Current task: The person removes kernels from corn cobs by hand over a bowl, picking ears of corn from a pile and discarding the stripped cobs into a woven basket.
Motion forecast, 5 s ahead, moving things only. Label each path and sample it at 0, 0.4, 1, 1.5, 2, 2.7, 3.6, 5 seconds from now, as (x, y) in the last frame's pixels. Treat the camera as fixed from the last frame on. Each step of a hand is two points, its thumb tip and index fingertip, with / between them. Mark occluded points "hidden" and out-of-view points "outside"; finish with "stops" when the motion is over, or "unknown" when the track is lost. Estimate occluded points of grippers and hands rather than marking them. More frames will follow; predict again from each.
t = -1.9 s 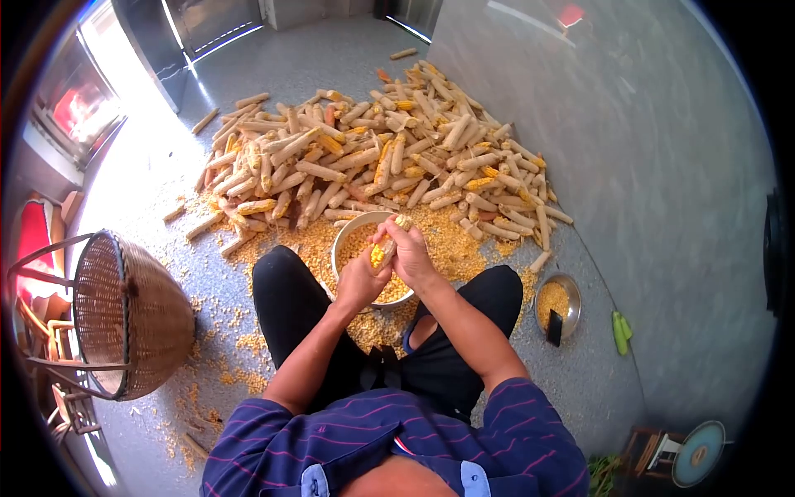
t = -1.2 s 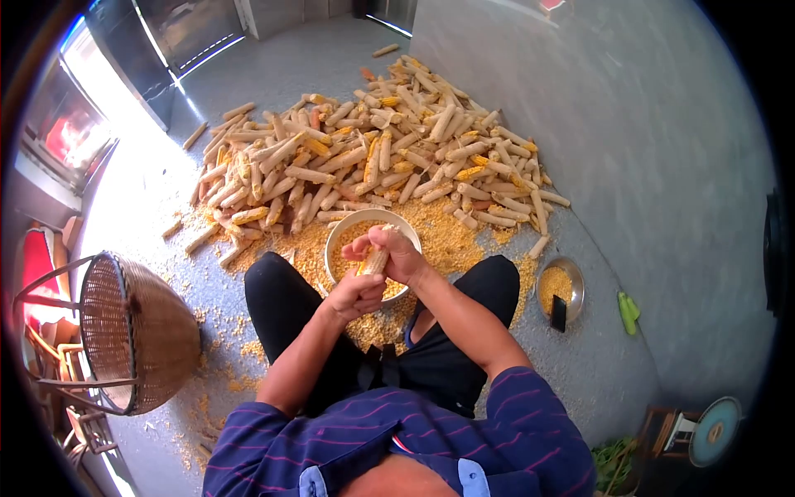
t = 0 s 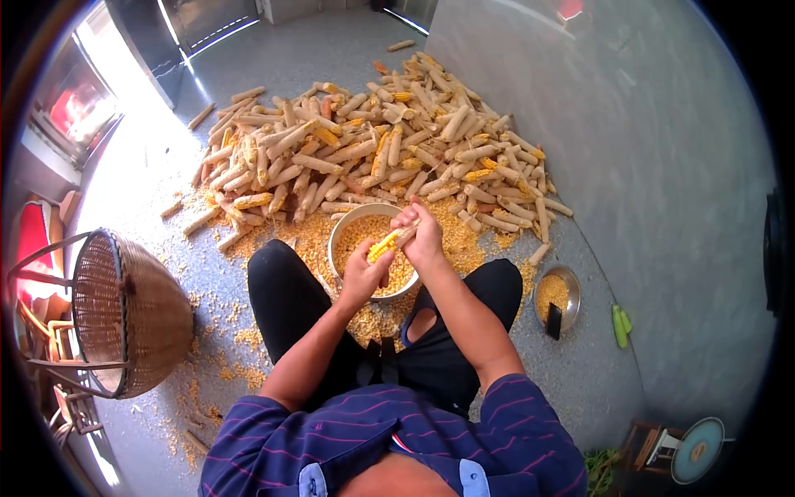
partly shelled corn cob: (393, 240) (360, 240) (368, 244) (371, 241) (368, 238) (376, 239) (364, 242) (366, 243)
left hand: (391, 252)/(384, 245) (352, 228)/(346, 215) (358, 232)/(351, 211) (367, 235)/(351, 211) (358, 230)/(353, 220) (372, 233)/(358, 215) (354, 229)/(351, 218) (357, 226)/(355, 225)
right hand: (414, 204)/(409, 200) (361, 268)/(364, 263) (371, 272)/(374, 263) (374, 266)/(379, 268) (377, 268)/(386, 255) (381, 263)/(385, 251) (377, 269)/(378, 261) (383, 264)/(388, 255)

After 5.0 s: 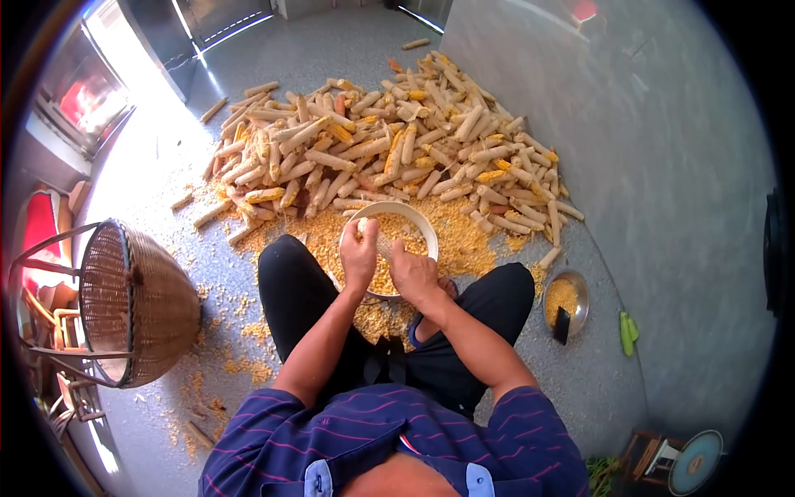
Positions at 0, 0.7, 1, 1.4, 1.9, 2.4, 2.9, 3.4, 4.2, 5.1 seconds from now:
partly shelled corn cob: (378, 241) (386, 234) (381, 232) (358, 236) (351, 243) (285, 249) (103, 310) hidden hidden hidden
corn cob with yellow kernels and husk strand: (263, 195) (263, 195) (263, 195) (263, 195) (263, 195) (263, 195) (263, 195) (262, 196) (372, 195) (385, 230)
left hand: (369, 223)/(367, 222) (372, 230)/(376, 221) (367, 219)/(382, 209) (349, 215)/(347, 219) (345, 225)/(344, 222) (251, 226)/(268, 222) (133, 275)/(133, 270) (265, 199)/(263, 188) (367, 196)/(369, 192) (354, 192)/(374, 201)
right hand: (394, 263)/(399, 254) (390, 261)/(388, 261) (388, 246)/(389, 264) (390, 260)/(390, 254) (373, 254)/(367, 252) (389, 251)/(384, 236) (373, 257)/(366, 252) (376, 261)/(373, 256) (378, 214)/(370, 207) (405, 226)/(387, 241)

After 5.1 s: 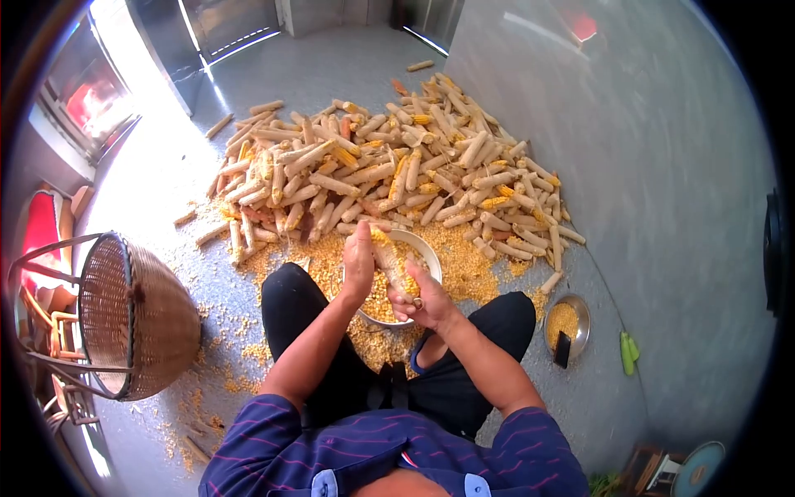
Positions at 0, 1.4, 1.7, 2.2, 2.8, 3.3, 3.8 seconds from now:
left hand: (361, 223)/(381, 232) (368, 224)/(373, 243) (362, 229)/(368, 242) (368, 241)/(373, 247) (375, 242)/(383, 255) (368, 236)/(378, 250) (379, 242)/(399, 243)
right hand: (412, 259)/(393, 274) (407, 254)/(391, 274) (389, 264)/(390, 279) (386, 263)/(391, 278) (389, 261)/(386, 274) (391, 264)/(386, 280) (404, 249)/(406, 245)

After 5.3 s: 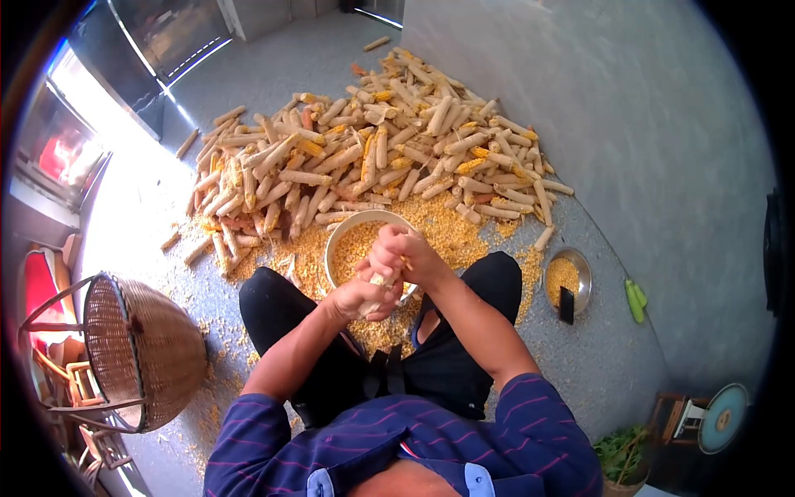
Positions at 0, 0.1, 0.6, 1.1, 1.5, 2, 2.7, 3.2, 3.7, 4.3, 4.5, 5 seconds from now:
corn cob with yellow kernels and husk strand: (384, 267) (387, 266) (386, 248) (379, 233) (380, 246) (380, 254) (381, 248) (380, 238) (379, 232) (390, 304) (380, 302) (383, 286)
left hand: (392, 296)/(393, 289) (393, 290)/(394, 284) (397, 274)/(395, 261) (373, 253)/(365, 239) (388, 275)/(389, 262) (388, 284)/(394, 270) (382, 280)/(389, 276) (379, 259)/(367, 243) (349, 222)/(357, 230) (375, 262)/(378, 271) (377, 264)/(369, 275) (368, 246)/(368, 259)
right hand: (384, 237)/(400, 250) (388, 243)/(402, 254) (392, 207)/(390, 227) (369, 223)/(376, 228) (375, 233)/(381, 241) (374, 235)/(385, 247) (373, 241)/(374, 255) (376, 221)/(378, 219) (391, 220)/(388, 217) (373, 277)/(368, 305) (365, 305)/(368, 309) (363, 291)/(367, 298)

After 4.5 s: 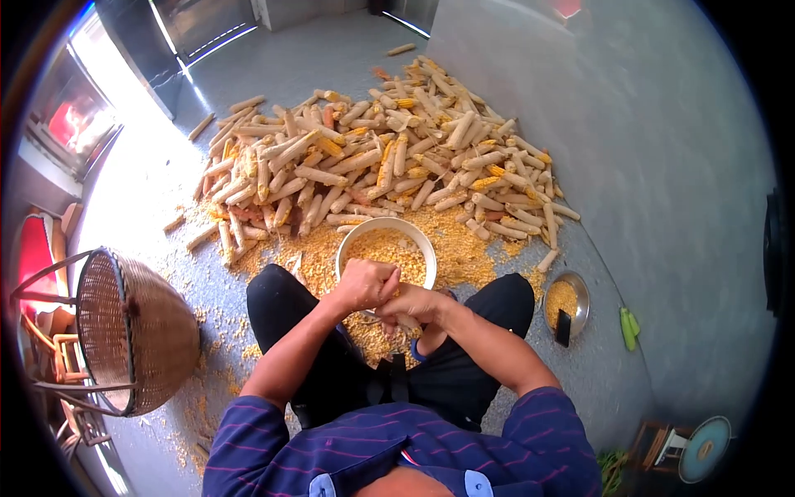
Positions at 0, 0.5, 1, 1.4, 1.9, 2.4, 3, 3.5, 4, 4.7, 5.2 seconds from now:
corn cob with yellow kernels and husk strand: (395, 311) (401, 295) (384, 275) (395, 279) (387, 279) (392, 247) (410, 268) (410, 255) (396, 252) (402, 254) (404, 248)
left hand: (397, 273)/(386, 283) (390, 255)/(387, 267) (388, 243)/(375, 257) (377, 241)/(383, 253) (377, 247)/(383, 248) (397, 251)/(404, 246) (405, 289)/(400, 294) (413, 279)/(404, 272) (392, 271)/(382, 266) (410, 286)/(401, 284) (409, 274)/(403, 256)
right hand: (379, 313)/(382, 316) (380, 298)/(383, 305) (376, 292)/(383, 285) (392, 265)/(381, 285) (386, 257)/(379, 285) (408, 231)/(403, 234) (412, 246)/(414, 255) (402, 226)/(406, 235) (383, 245)/(386, 247) (421, 220)/(398, 226) (409, 224)/(399, 228)

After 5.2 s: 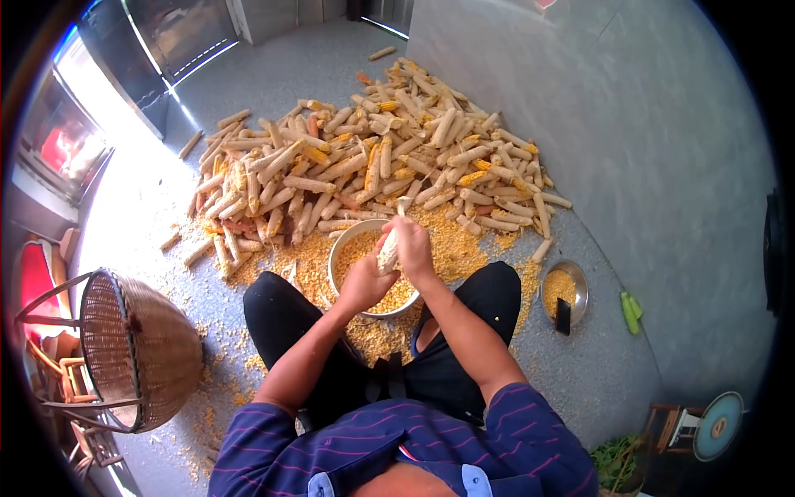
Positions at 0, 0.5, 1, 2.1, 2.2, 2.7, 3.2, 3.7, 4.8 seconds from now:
corn cob with yellow kernels and husk strand: (390, 247) (408, 248) (404, 239) (397, 240) (396, 238) (274, 240) (111, 362) hidden hidden
long half-shelled corn cob: (275, 222) (275, 222) (275, 222) (275, 222) (275, 222) (275, 222) (275, 222) (268, 232) (308, 253)
left hand: (397, 272)/(390, 256) (404, 278)/(384, 272) (393, 264)/(384, 240) (378, 250)/(392, 264) (373, 245)/(393, 253) (277, 266)/(290, 264) (127, 313)/(136, 301) (279, 237)/(265, 226) (252, 240)/(252, 252)
right hand: (393, 224)/(384, 229) (428, 206)/(423, 215) (419, 211)/(414, 206) (406, 219)/(414, 197) (407, 215)/(416, 194) (383, 238)/(385, 216) (363, 265)/(359, 255) (366, 273)/(364, 264) (326, 274)/(318, 229)

